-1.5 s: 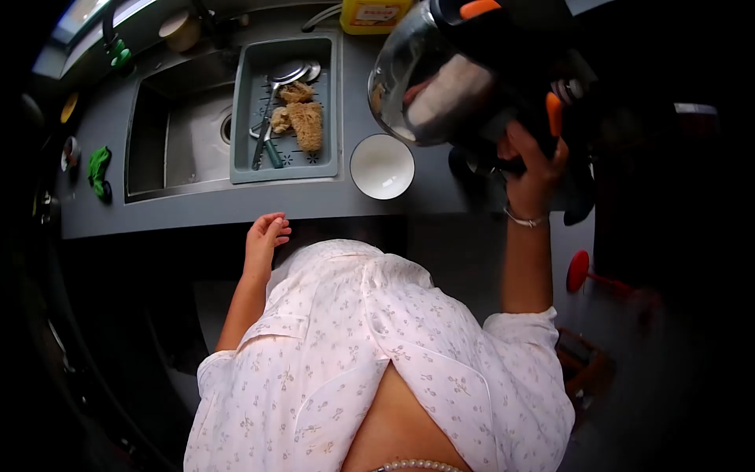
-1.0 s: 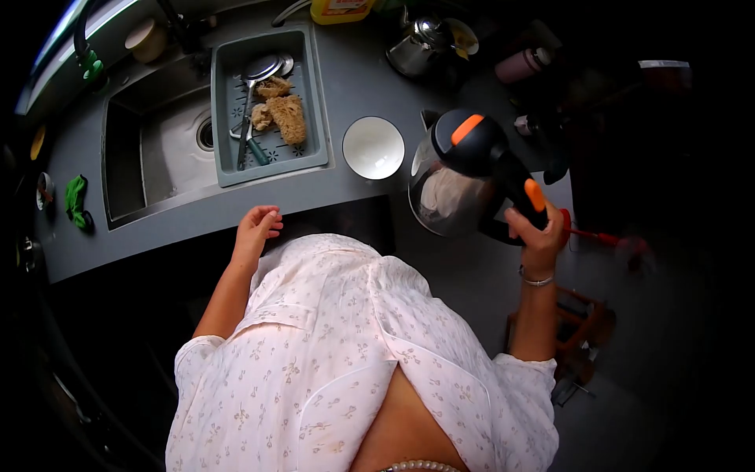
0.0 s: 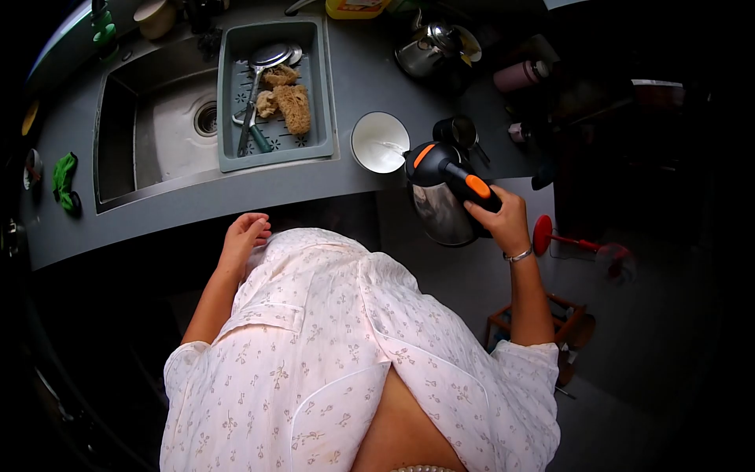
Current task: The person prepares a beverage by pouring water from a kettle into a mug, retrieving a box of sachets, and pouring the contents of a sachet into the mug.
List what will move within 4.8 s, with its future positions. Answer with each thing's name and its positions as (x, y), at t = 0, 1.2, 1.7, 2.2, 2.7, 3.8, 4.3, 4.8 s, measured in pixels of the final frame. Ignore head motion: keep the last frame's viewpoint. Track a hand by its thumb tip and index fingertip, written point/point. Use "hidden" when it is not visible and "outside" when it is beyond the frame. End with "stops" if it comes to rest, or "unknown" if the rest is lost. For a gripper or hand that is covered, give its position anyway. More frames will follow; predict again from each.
steel electric kettle with black and orange handle: (446, 191) (443, 197) (444, 207) (449, 221) (442, 236) (438, 235) (215, 323) (56, 368)
left hand: (263, 219)/(266, 218) (250, 224)/(254, 225) (258, 250)/(260, 248) (273, 301)/(275, 296) (257, 307)/(259, 302) (280, 301)/(282, 296) (203, 345)/(215, 350) (141, 394)/(153, 394)
right hand: (469, 204)/(479, 197) (469, 207)/(478, 206) (467, 212)/(475, 209) (477, 225)/(477, 230) (472, 226)/(478, 235) (473, 226)/(477, 213) (288, 326)/(294, 307) (57, 353)/(54, 338)

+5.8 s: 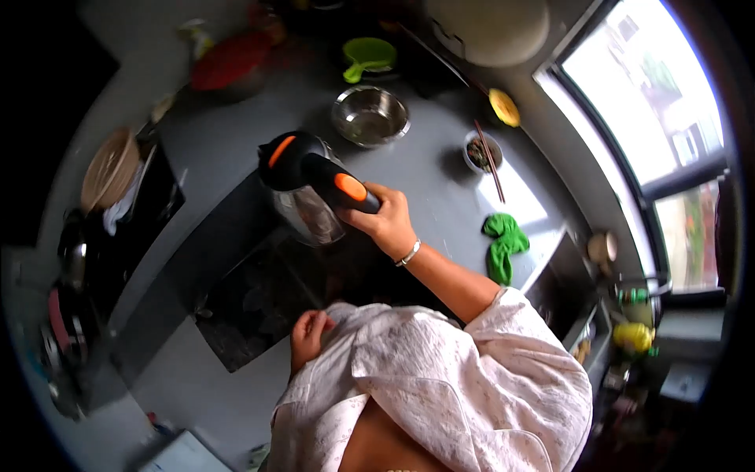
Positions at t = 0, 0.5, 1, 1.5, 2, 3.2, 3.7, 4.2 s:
steel electric kettle with black and orange handle: (307, 186) (390, 180) (431, 175) (433, 159) (437, 176) stops
left hand: (319, 314)/(325, 317) (317, 265)/(316, 271) (302, 255)/(301, 261) (342, 282)/(337, 286) (433, 369)/(426, 370) outside outside (566, 461)/(566, 458)
right hand: (345, 214)/(352, 201) (398, 216)/(409, 214) (429, 205)/(436, 207) (415, 199)/(450, 200) (448, 386)/(455, 381) (523, 467)/(519, 467) outside/(536, 471) (575, 463)/(574, 461)

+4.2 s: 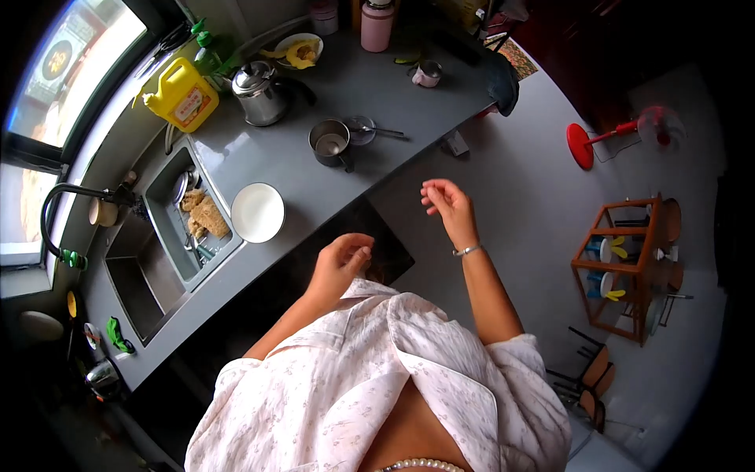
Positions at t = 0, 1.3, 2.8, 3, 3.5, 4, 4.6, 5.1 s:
black metal mug: (330, 143) (330, 143) (319, 149) (316, 151) (319, 150) (322, 145) (332, 96) (393, 48)
pink mug with steel interior: (427, 74) (427, 74) (334, 105) (325, 109) (314, 103) (323, 89) (393, 76) hidden
left hand: (367, 251)/(370, 242) (344, 179)/(344, 176) (327, 167)/(337, 173) (325, 170)/(336, 175) (326, 171)/(336, 177) (327, 169)/(337, 175) (327, 139)/(322, 149) (384, 100)/(361, 117)
right hand: (430, 188)/(425, 187) (422, 82)/(417, 87) (360, 99)/(363, 107) (351, 103)/(353, 104) (341, 101)/(340, 98) (352, 85)/(352, 94) (413, 77)/(412, 88) (415, 84)/(415, 92)

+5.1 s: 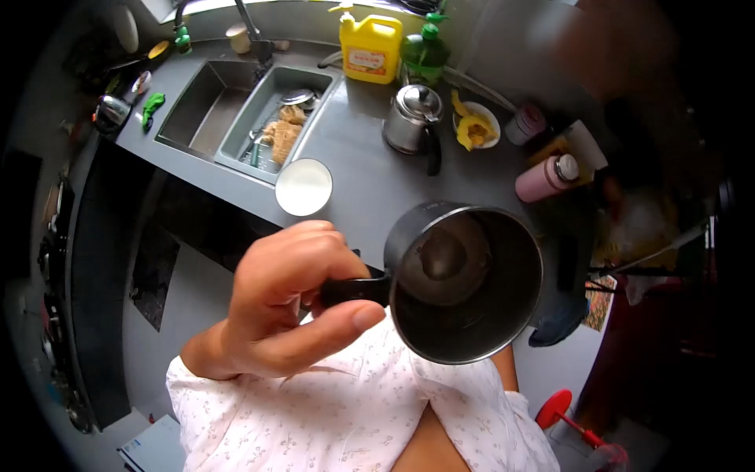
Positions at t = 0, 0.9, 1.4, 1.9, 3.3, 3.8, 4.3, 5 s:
black metal mug: (462, 281) (541, 354) (569, 364) (566, 370) (400, 226) (395, 230) (399, 235) (402, 239)
pink mug with steel interior: hidden hidden hidden hidden (465, 213) (435, 195) (441, 189) (451, 199)
left hand: (376, 318)/(355, 300) outside/(368, 408) outside/(366, 436) outside/(343, 453) (368, 233)/(367, 242) (366, 240)/(364, 247) (368, 244)/(367, 249) (371, 247)/(370, 252)
right hand: (504, 258)/(496, 262) (507, 266)/(497, 271) (507, 264)/(497, 268) (509, 262)/(500, 266) (485, 242)/(483, 241) (456, 230)/(460, 221) (463, 224)/(468, 217) (469, 231)/(470, 225)

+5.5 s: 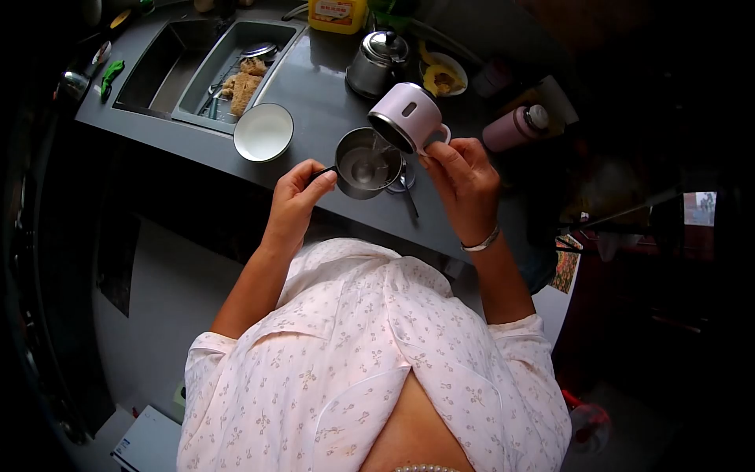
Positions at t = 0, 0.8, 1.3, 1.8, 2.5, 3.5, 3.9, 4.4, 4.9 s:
black metal mug: (367, 163) (359, 159) (349, 163) (326, 171) (172, 183) (30, 276) (20, 271) hidden hidden
pink mug with steel interior: (405, 117) (469, 175) (487, 206) stops
left hand: (335, 175)/(332, 185) (324, 171)/(322, 178) (304, 181)/(303, 185) (275, 192)/(273, 193) (123, 214)/(120, 218) unknown
right hand: (425, 159)/(431, 148) (476, 197)/(474, 198) (485, 220)/(482, 223) unknown

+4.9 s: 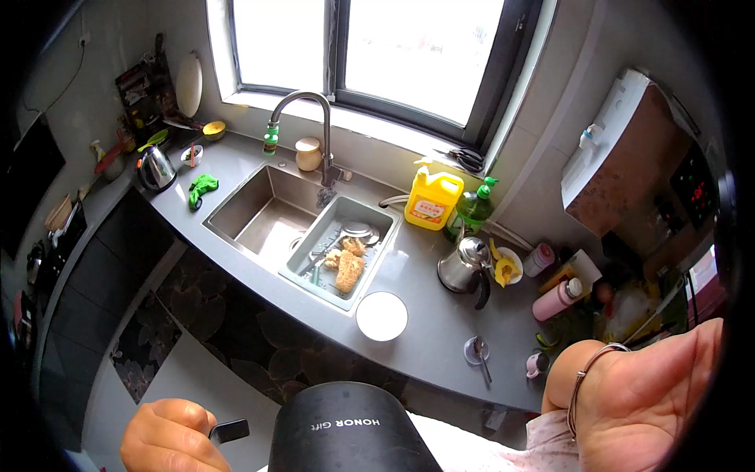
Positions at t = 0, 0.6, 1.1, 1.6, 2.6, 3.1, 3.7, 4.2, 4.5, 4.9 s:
black metal mug: (350, 432) (357, 440) (366, 442) (338, 389) (329, 380) (320, 371) (309, 367) (334, 396) (414, 442) (500, 456)
left hand: outside outside outside/(261, 464) (289, 401)/(284, 401) (287, 391)/(282, 394) (278, 385)/(276, 385) (268, 381)/(268, 385) (281, 421)/(274, 421) outside outside

